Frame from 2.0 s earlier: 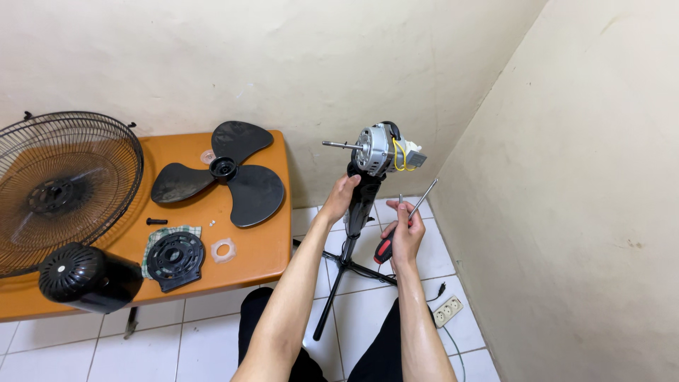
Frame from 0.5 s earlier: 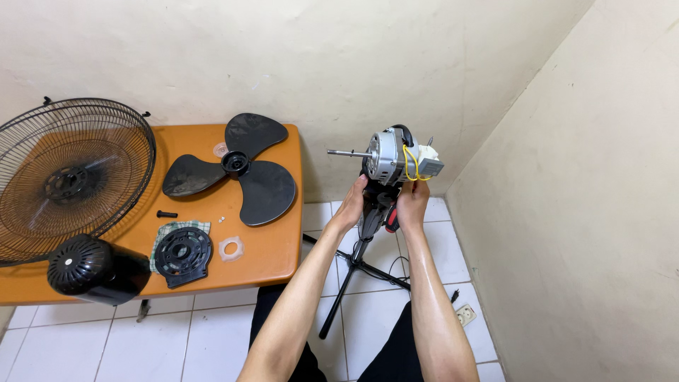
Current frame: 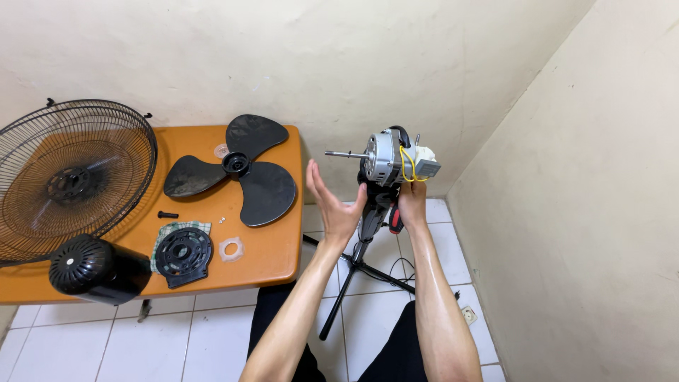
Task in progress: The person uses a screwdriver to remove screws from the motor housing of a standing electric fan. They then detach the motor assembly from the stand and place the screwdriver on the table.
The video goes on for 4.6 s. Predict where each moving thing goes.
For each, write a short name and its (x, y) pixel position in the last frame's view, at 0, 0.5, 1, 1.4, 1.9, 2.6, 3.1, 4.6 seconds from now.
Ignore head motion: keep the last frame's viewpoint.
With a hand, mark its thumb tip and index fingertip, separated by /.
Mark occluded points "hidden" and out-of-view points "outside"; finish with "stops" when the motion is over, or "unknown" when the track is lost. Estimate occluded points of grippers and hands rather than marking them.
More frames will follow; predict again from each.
red and black screwdriver: (399, 212) (399, 212) (405, 189) (405, 189) (405, 188) (407, 187) (410, 186) (308, 238)
standing fan body with exposed motor: (384, 180) (384, 180) (377, 185) (375, 186) (372, 183) (371, 182) (372, 184) (366, 186)
long silver screw: hidden hidden hidden (397, 172) (396, 167) (397, 166) (401, 164) (284, 242)
left hand: (365, 184)/(311, 161) (396, 187)/(390, 145) (374, 189)/(359, 149) (365, 190)/(344, 153) (358, 190)/(333, 155) (358, 188)/(336, 151) (356, 193)/(331, 149) (266, 257)/(251, 238)
right hand: (405, 177)/(394, 180) (406, 173)/(393, 177) (404, 173)/(391, 174) (404, 170)/(393, 178) (404, 170)/(395, 176) (405, 168)/(396, 175) (410, 169)/(400, 172) (292, 245)/(296, 237)

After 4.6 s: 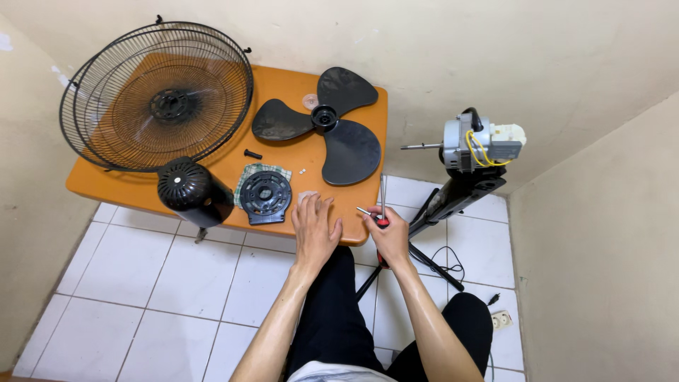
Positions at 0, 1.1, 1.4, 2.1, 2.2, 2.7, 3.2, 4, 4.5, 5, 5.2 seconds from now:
red and black screwdriver: (383, 212) (337, 187) (347, 195) (478, 233) (509, 230) (503, 184) (507, 190) (512, 229) (500, 232) (451, 220) (441, 216)
standing fan body with exposed motor: (473, 175) (473, 175) (473, 175) (473, 175) (473, 175) (463, 173) (479, 166) (523, 189) (508, 190) (409, 166) (394, 163)
long silver screw: (364, 211) (320, 193) (313, 195) stops
left hand: (338, 221)/(329, 199) (315, 214)/(307, 197) (319, 213)/(312, 194) (427, 222)/(405, 179) (440, 220)/(422, 184) (481, 185)/(451, 174) (493, 181)/(474, 163) (523, 198)/(512, 193) (508, 196)/(500, 194) (403, 169)/(406, 165) (389, 169)/(397, 165)
right hand: (365, 215)/(371, 208) (327, 197)/(334, 191) (337, 199)/(340, 193) (461, 229)/(465, 217) (487, 219)/(493, 213) (487, 173)/(482, 165) (496, 175)/(488, 174) (516, 214)/(505, 210) (507, 221)/(502, 219) (446, 232)/(449, 208) (442, 226)/(438, 204)

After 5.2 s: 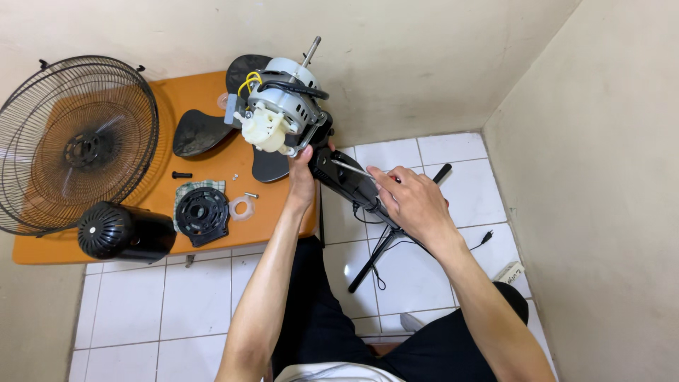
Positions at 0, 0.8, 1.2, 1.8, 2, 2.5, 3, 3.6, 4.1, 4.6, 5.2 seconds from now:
red and black screwdriver: (377, 179) (362, 180) (361, 186) (358, 188) (359, 183) (378, 169) (386, 116) (382, 102) (376, 158) (334, 179) (340, 173)
standing fan body with exposed motor: (308, 140) (303, 140) (304, 138) (305, 137) (306, 136) (307, 136) (312, 136) (316, 135) (287, 139) (277, 141) (289, 141)
left hand: (309, 147)/(323, 138) (304, 147)/(325, 143) (304, 148)/(326, 144) (306, 146)/(326, 142) (306, 146)/(326, 142) (305, 147)/(325, 140) (314, 146)/(319, 134) (317, 148)/(320, 134) (289, 150)/(310, 141) (277, 151)/(301, 142) (292, 152)/(310, 143)
right hand: (381, 189)/(369, 169) (364, 186)/(353, 170) (358, 190)/(351, 175) (352, 192)/(345, 180) (353, 187)/(346, 177) (361, 173)/(359, 162) (365, 145)/(359, 133) (348, 140)/(370, 123) (332, 167)/(363, 164) (328, 176)/(344, 192) (315, 175)/(320, 159)

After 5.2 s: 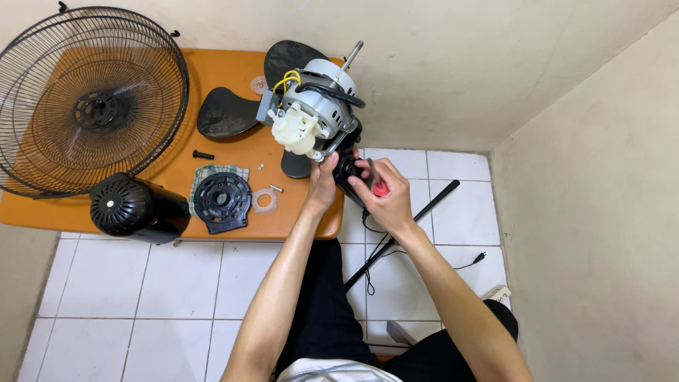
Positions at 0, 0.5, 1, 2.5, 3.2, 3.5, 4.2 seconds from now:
red and black screwdriver: (378, 184) (374, 188) (369, 182) (370, 187) (369, 197) (391, 193) (427, 191)
standing fan body with exposed motor: (335, 143) (341, 142) (343, 140) (342, 142) (342, 143) (352, 144) (366, 145)
left hand: (334, 154)/(349, 147) (336, 156)/(351, 150) (338, 156)/(348, 146) (339, 156)/(353, 152) (344, 156)/(354, 145) (358, 158)/(363, 158) (371, 159)/(376, 157)
right hand: (353, 181)/(360, 166) (350, 180)/(351, 167) (355, 175)/(357, 169) (344, 183)/(356, 167) (350, 191)/(357, 175) (386, 188)/(387, 187) (406, 189)/(410, 187)

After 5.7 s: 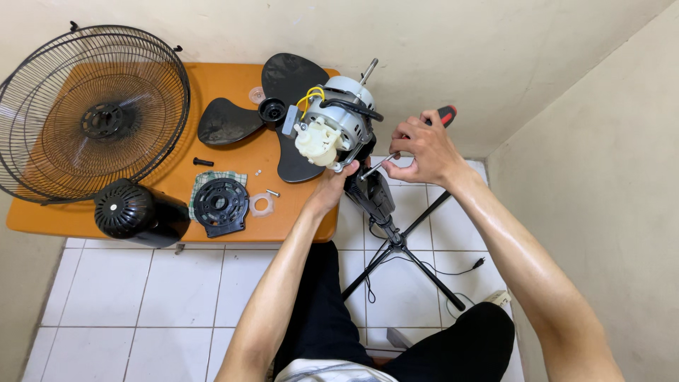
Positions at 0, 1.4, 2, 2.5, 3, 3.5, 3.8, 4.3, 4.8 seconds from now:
red and black screwdriver: (412, 142) (500, 211) (514, 233) (455, 232) (376, 233) (322, 220) (292, 224) (271, 206) (274, 217)
standing fan body with exposed motor: (352, 151) (474, 176) (488, 179) stops
short silver screw: hidden hidden (497, 201) (443, 202) (361, 214) (301, 215) (272, 215) stops
left hand: (358, 164)/(363, 159) (478, 180)/(475, 164) (474, 196)/(467, 168) (427, 212)/(428, 191) (370, 212)/(370, 202) (295, 208)/(292, 200) (289, 209)/(278, 191) (283, 211)/(272, 193) (282, 212)/(269, 193)
right hand: (386, 166)/(400, 157) (486, 203)/(475, 216) (500, 219)/(484, 232) (451, 218)/(443, 231) (388, 219)/(386, 231) (345, 212)/(342, 212) (320, 217)/(321, 213) (289, 200)/(298, 192) (309, 224)/(314, 206)

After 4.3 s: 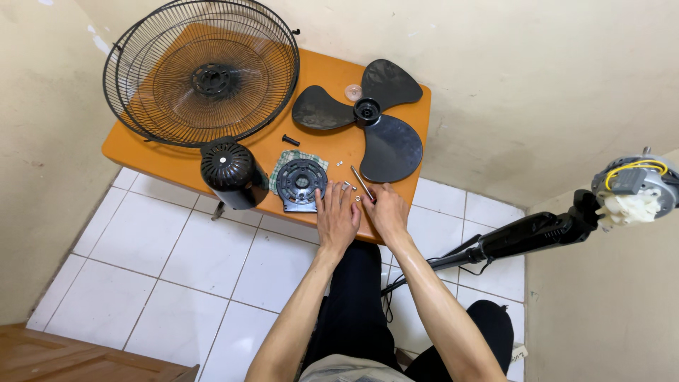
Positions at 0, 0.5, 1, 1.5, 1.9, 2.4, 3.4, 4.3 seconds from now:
red and black screwdriver: (370, 195) (375, 205) (374, 203) (370, 212) stops
standing fan body with exposed motor: (589, 212) (589, 212) (589, 212) (589, 212) (589, 212) (589, 212) (562, 210) (557, 211)
left hand: (353, 205)/(348, 186) (352, 206)/(345, 185) (352, 206)/(345, 184) (352, 212)/(342, 189) (377, 207)/(368, 180) (456, 229)/(454, 195) (546, 209)/(540, 194) (543, 202)/(539, 214)
right hand: (362, 196)/(370, 191) (377, 223)/(386, 208) (371, 220)/(387, 201) (370, 233)/(382, 211) (400, 227)/(416, 208) (484, 236)/(506, 223) (546, 235)/(555, 218) (552, 229)/(554, 216)

